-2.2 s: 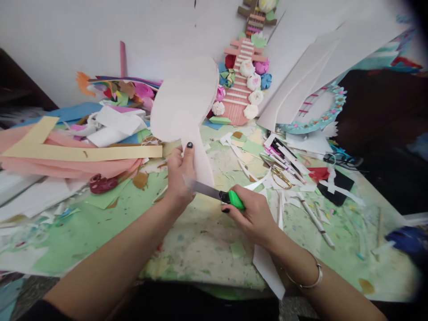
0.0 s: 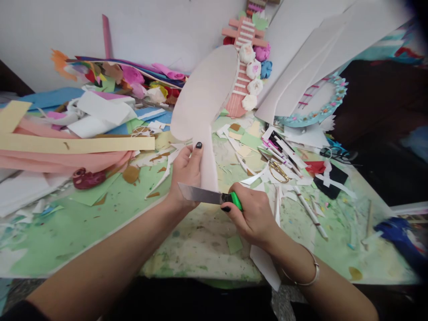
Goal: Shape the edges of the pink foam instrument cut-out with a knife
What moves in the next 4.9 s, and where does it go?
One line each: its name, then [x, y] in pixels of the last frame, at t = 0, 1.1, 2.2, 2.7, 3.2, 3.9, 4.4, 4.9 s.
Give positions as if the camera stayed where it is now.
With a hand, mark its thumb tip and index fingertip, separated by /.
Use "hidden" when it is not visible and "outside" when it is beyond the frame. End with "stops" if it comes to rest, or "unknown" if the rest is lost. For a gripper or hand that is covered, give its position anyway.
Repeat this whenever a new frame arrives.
pale pink foam instrument cut-out: [203, 102] [196, 98] [201, 100] hidden hidden [215, 104] [226, 112] [231, 118]
green utility knife: [225, 198] [228, 194] [232, 188] [231, 187] [234, 186] [237, 182] [238, 182] [242, 179]
right hand: [222, 205]/[229, 203] [226, 200]/[232, 201] [231, 194]/[237, 197] [229, 192]/[234, 197] [231, 190]/[237, 197] [235, 185]/[241, 194] [235, 187]/[239, 195] [240, 184]/[243, 192]

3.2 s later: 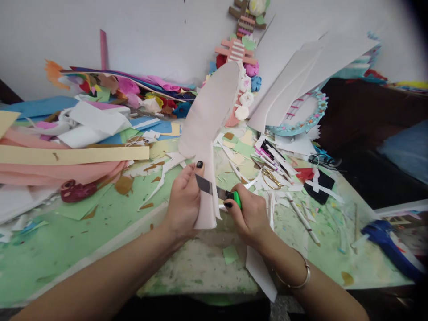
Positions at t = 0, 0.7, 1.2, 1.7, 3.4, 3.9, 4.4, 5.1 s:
pale pink foam instrument cut-out: hidden [209, 119] [219, 125] [224, 130] [232, 129] [242, 135] [236, 131] [240, 143]
green utility knife: [228, 195] [231, 192] [230, 192] [234, 189] [238, 185] [242, 184] [241, 180] [246, 182]
right hand: [225, 199]/[231, 205] [229, 194]/[235, 202] [229, 196]/[233, 204] [234, 193]/[237, 200] [237, 187]/[240, 195] [243, 188]/[241, 195] [241, 183]/[241, 190] [245, 187]/[244, 192]

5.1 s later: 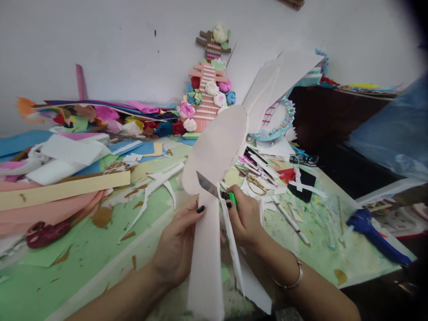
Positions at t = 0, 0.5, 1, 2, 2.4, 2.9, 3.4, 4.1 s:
pale pink foam instrument cut-out: [213, 159] [211, 163] [210, 162] [207, 160] [209, 161] [176, 135] [186, 135] [152, 126]
green utility knife: [225, 195] [216, 200] [218, 199] [222, 194] [219, 196] [244, 182] [260, 181] [272, 178]
left hand: [208, 204]/[211, 204] [203, 200]/[207, 208] [204, 199]/[204, 212] [202, 198]/[202, 208] [206, 198]/[205, 210] [195, 186]/[191, 186] [204, 193]/[196, 187] [179, 171]/[178, 168]
right hand: [223, 201]/[225, 205] [215, 205]/[220, 207] [216, 204]/[222, 206] [220, 198]/[225, 198] [218, 200]/[223, 199] [236, 183]/[237, 189] [241, 179]/[251, 166] [254, 173]/[258, 166]

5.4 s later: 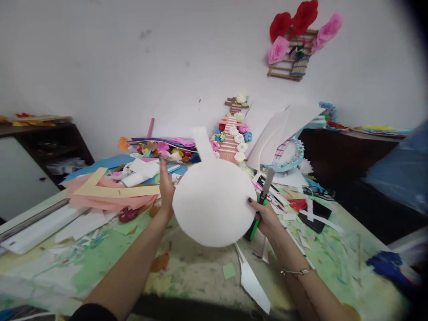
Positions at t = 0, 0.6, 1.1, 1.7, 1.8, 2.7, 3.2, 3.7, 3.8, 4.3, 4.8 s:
pale pink foam instrument cut-out: [214, 198] [218, 177] [214, 182] [211, 179] [212, 181] [220, 179] [223, 183] [220, 173] [224, 180] [226, 220] [208, 231]
green utility knife: [261, 205] [261, 203] [258, 205] [259, 200] [260, 202] [268, 200] [269, 200] [271, 202] [270, 202] [275, 196] [253, 213]
left hand: [186, 174]/[176, 160] [198, 181]/[195, 174] [195, 182]/[191, 175] [191, 182]/[190, 175] [191, 181]/[189, 175] [197, 183]/[196, 177] [201, 186]/[199, 179] [212, 205]/[223, 192] [220, 212]/[235, 201] [223, 196]/[221, 172] [207, 171]/[201, 187]
right hand: [246, 201]/[249, 200] [247, 197]/[251, 201] [246, 197]/[248, 204] [247, 198]/[247, 204] [248, 198]/[248, 202] [257, 192]/[259, 191] [256, 193]/[261, 196] [261, 194]/[256, 192] [259, 196]/[252, 194] [254, 199]/[253, 198] [261, 213]/[248, 221]

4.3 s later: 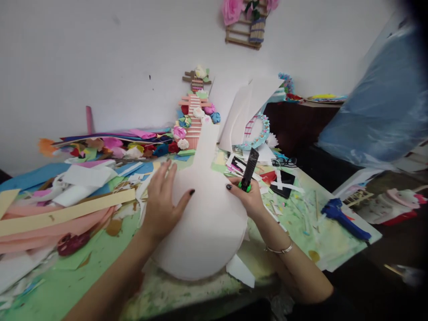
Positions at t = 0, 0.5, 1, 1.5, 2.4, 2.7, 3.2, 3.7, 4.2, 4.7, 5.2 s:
pale pink foam instrument cut-out: [199, 217] [182, 232] [176, 234] [176, 243] outside outside outside outside outside outside outside
green utility knife: [247, 177] [226, 203] [219, 215] [220, 216] [227, 292] [229, 288] [227, 311] [223, 311] [237, 299] [219, 304] [222, 287]
left hand: [192, 191]/[185, 164] [169, 164]/[166, 185] [160, 166]/[157, 185] [166, 172]/[160, 191] [158, 195]/[148, 227] [152, 198]/[141, 233] [160, 202]/[149, 237] [159, 203]/[147, 239] [159, 203]/[149, 238] [167, 204]/[155, 238] [166, 206]/[153, 242]
right hand: [227, 185]/[226, 184] [233, 203]/[223, 211] [219, 216]/[222, 221] [221, 219]/[222, 223] outside/[236, 285] [231, 320]/[233, 286] outside/[236, 304] outside/[236, 303] outside/[240, 297] outside/[235, 303] [220, 314]/[232, 286]

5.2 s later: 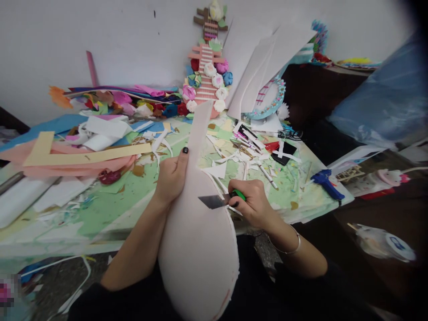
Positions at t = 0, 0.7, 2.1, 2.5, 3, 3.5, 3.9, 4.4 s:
green utility knife: [229, 197] [228, 193] [225, 192] [228, 196] [229, 191] [227, 188] [223, 187] [223, 190]
left hand: [187, 150]/[178, 174] [189, 149]/[177, 174] [196, 149]/[182, 174] [194, 151]/[180, 175] [196, 152]/[181, 175] [197, 151]/[183, 175] [196, 151]/[184, 175] [198, 153]/[185, 177]
right hand: [228, 201]/[233, 202] [228, 195]/[233, 200] [228, 195]/[231, 200] [231, 199]/[232, 201] [230, 193]/[231, 199] [228, 188]/[230, 198] [228, 188]/[230, 197] [228, 180]/[230, 196]

